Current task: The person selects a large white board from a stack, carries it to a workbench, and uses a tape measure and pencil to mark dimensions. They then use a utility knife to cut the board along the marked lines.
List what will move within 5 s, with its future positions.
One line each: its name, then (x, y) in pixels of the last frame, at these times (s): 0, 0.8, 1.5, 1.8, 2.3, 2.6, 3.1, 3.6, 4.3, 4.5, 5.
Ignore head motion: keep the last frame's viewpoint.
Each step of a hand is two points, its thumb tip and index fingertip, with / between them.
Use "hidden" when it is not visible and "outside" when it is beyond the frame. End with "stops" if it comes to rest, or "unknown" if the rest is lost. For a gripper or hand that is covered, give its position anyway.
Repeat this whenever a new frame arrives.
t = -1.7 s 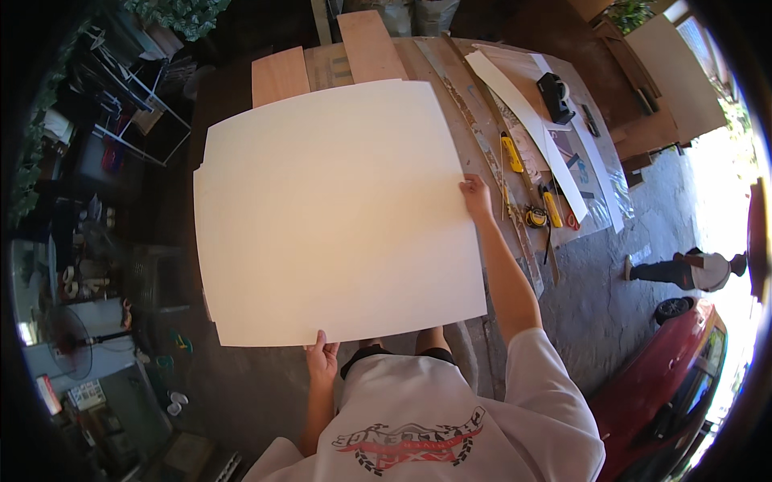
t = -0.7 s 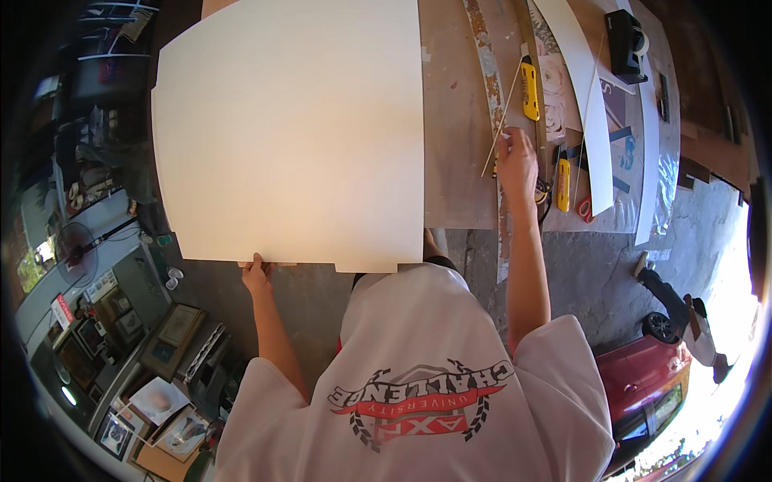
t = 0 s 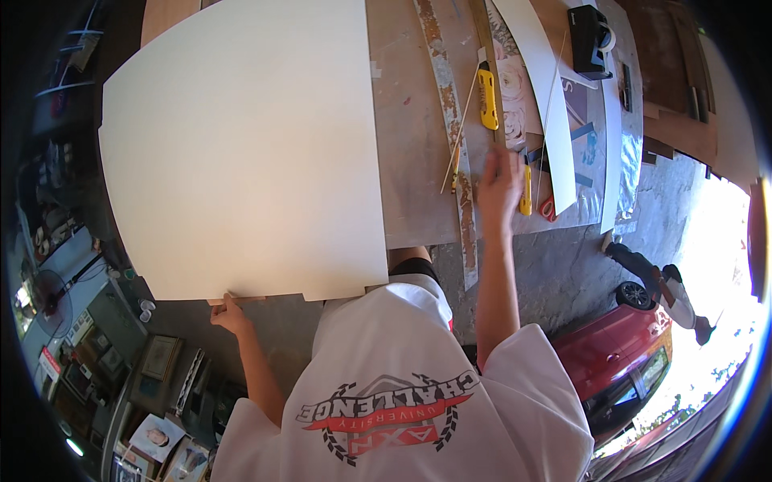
yellow and black tape measure: (498, 201) (498, 201) (511, 220) (394, 210) (331, 243) (315, 271) (313, 253) (428, 136) stops
yellow pencil: (454, 177) (454, 177) (454, 177) (451, 156) (506, 181) (359, 261) (355, 245) (443, 96) (473, 94) stops
yellow utility knife with exposed blade: (487, 96) (487, 96) (487, 96) (487, 96) (487, 96) (487, 96) (487, 96) (487, 96) (499, 90) (522, 163) (403, 206)
left hand: (222, 295)/(220, 302) (339, 209)/(335, 195) (502, 243)/(518, 210) (393, 221)/(365, 190) (325, 250)/(321, 223) (331, 276)/(313, 251) (303, 262)/(302, 229) (179, 272)/(174, 273) (156, 244)/(145, 246) (145, 238)/(134, 239) (139, 226)/(134, 234)
right hand: (493, 156)/(496, 148) (509, 189)/(513, 190) (538, 177)/(536, 178) (450, 166)/(456, 157) (499, 169)/(492, 163) (342, 260)/(338, 252) (323, 256)/(329, 232) (432, 119)/(427, 106) (494, 100)/(513, 90) (508, 160)/(516, 162) (388, 201)/(412, 199)

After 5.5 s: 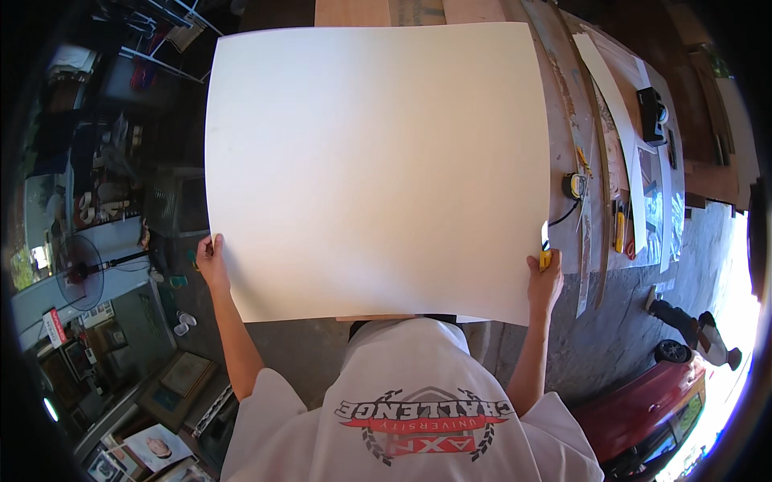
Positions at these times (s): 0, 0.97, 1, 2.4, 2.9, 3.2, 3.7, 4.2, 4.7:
large white board: (376, 171) (366, 180) (367, 182) (393, 167) stops
yellow utility knife with exposed blade: (545, 255) (508, 246) (521, 243) (575, 301) (510, 323) (491, 322) (483, 340) stops
long rusty metal straightedge: (579, 151) (579, 151) (579, 151) (577, 172) (527, 171) (505, 171) (501, 167) (508, 152) (506, 183)
left hand: (219, 237)/(216, 236) (214, 233)/(208, 241) (212, 233)/(207, 241) (373, 269)/(365, 257) (486, 205)/(481, 182) (493, 172)/(486, 127) (483, 132)/(484, 73) (486, 132)/(490, 69) (483, 122)/(485, 62)
right hand: (530, 257)/(547, 253) (509, 244)/(523, 242) (514, 246)/(527, 245) (563, 301)/(568, 295) (497, 317)/(511, 308) (477, 314)/(496, 304) (474, 337)/(494, 319) stops

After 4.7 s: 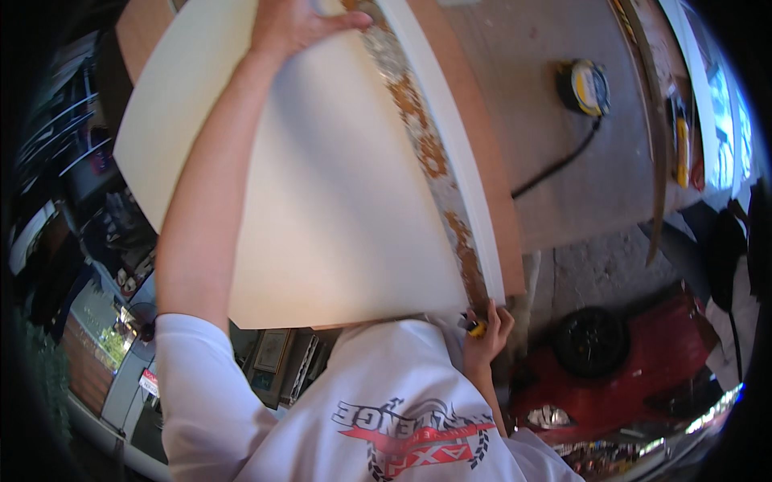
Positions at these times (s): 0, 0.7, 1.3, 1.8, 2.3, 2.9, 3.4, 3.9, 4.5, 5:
large white board: (308, 163) (308, 163) (308, 163) (308, 163) (308, 163) (308, 163) (308, 163) (308, 163) (295, 159) (297, 146)
yellow utility knife with exposed blade: (475, 327) (475, 328) (475, 327) (479, 328) (477, 331) (478, 328) (487, 324) (579, 262) (465, 228) (526, 208)
long rusty metal straightedge: (420, 133) (432, 159) (431, 154) (406, 92) (407, 95) (418, 115) (420, 119) (523, 32) (532, 42) (532, 42)
left hand: (366, 26)/outside (355, 17)/outside (361, 15)/outside (371, 26)/outside (374, 30)/outside (375, 23)/outside (363, 2)/outside (195, 223)/(180, 233) (182, 249)/(181, 253) (182, 260)/(181, 256)
right hand: (474, 315)/(491, 299) (470, 310)/(492, 296) (471, 310)/(492, 295) (474, 310)/(493, 296) (476, 313)/(494, 298) (476, 311)/(493, 295) (480, 319)/(497, 305) (567, 251)/(584, 242) (468, 219)/(491, 197) (514, 188)/(527, 192)

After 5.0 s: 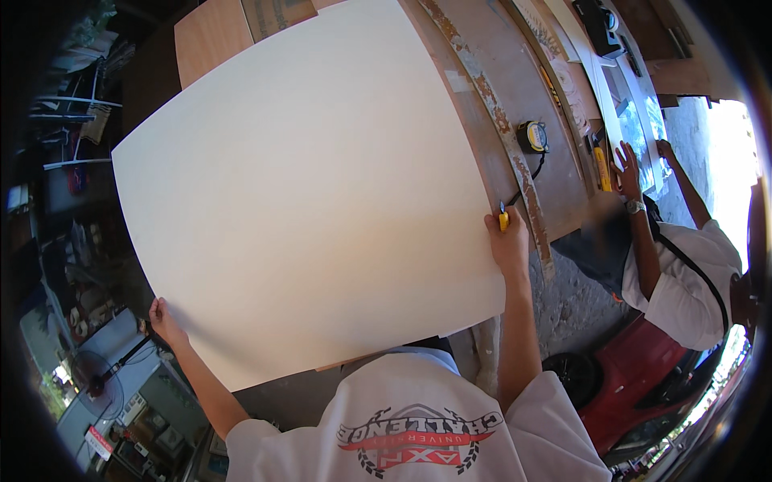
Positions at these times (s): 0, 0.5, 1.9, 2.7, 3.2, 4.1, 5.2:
large white board: (311, 193) (320, 199) (342, 170) stops
yellow and black tape measure: (532, 137) (532, 137) (530, 149) (594, 144) (486, 112) (347, 73) (341, 81)
yellow pencil: (550, 87) (550, 87) (540, 75) (636, 137) (559, 95) (460, 43) (534, 78)
yellow utility knife with exposed blade: (503, 219) (542, 229) (570, 177) stops
left hand: (159, 299)/(157, 297) (173, 292)/(170, 291) (538, 172)/(529, 130) (593, 176)/(579, 126) (519, 126)/(449, 100) (369, 73)/(326, 72) (369, 73)/(325, 76)
right hand: (489, 216)/(497, 219) (529, 225)/(548, 222) (537, 84)/(540, 82) (602, 180)/(603, 134) (507, 121)/(508, 94) (437, 47)/(435, 42) (512, 69)/(508, 67)

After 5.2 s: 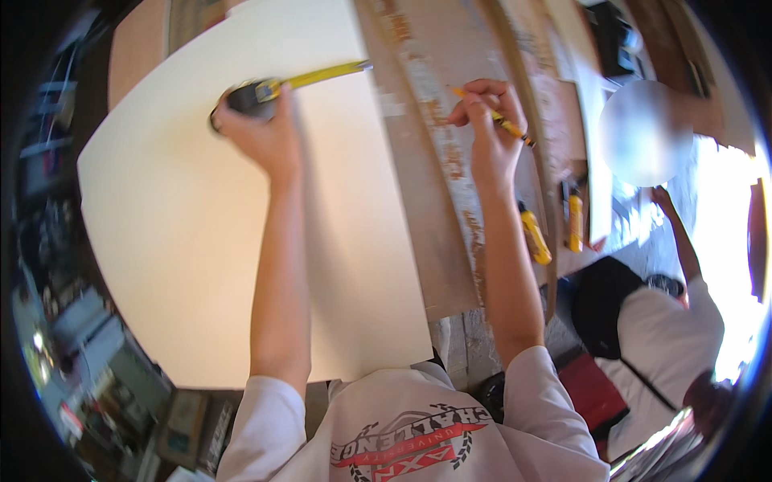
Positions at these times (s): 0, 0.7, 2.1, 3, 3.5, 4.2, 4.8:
yellow and black tape measure: (251, 99) (255, 99) (256, 98) (323, 296) stops
yellow pencil: (492, 116) (398, 63) (400, 66) (451, 293) (438, 282) stops
left hand: (286, 87)/(231, 95) (292, 86)/(236, 92) (294, 87)/(237, 93) (347, 277)/(298, 278) (345, 274)/(296, 287) stops
right hand: (468, 92)/(464, 89) (378, 63)/(371, 70) (387, 60)/(376, 64) (439, 279)/(441, 275) (426, 268)/(423, 269) stops

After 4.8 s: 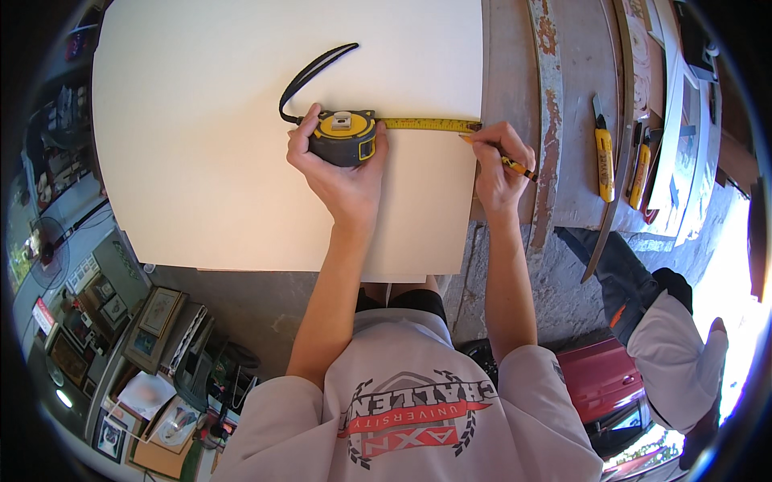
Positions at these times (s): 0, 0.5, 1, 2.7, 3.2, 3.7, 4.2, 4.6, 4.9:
large white board: (289, 114) (289, 114) (289, 114) (301, 83) (311, 76) (313, 70) (278, 74) stops
yellow and black tape measure: (343, 136) (342, 137) (402, 52) (614, 28) stops
yellow pencil: (501, 158) (545, 161) (598, 86) stops
yellow utility knife with exposed blade: (604, 159) (604, 159) (604, 159) (540, 212) (472, 196) (473, 193) (457, 228) (397, 256) (386, 255)
long rusty metal straightedge: (549, 76) (549, 76) (549, 76) outside outside outside outside outside outside
left hand: (379, 126)/(315, 119) (380, 127)/(314, 116) (447, 63)/(359, 25) (127, 157)/(117, 172) (134, 134)/(118, 151) (132, 134)/(118, 153) (85, 161)/(90, 158) (96, 156)/(97, 151) (95, 144)/(95, 141)
right hand: (484, 141)/(480, 143) (525, 140)/(519, 144) (587, 152)/(611, 144) (529, 212)/(544, 203) (465, 186)/(493, 183) (464, 183)/(493, 179) (453, 217)/(484, 199) (396, 239)/(427, 226) (385, 235)/(416, 227)

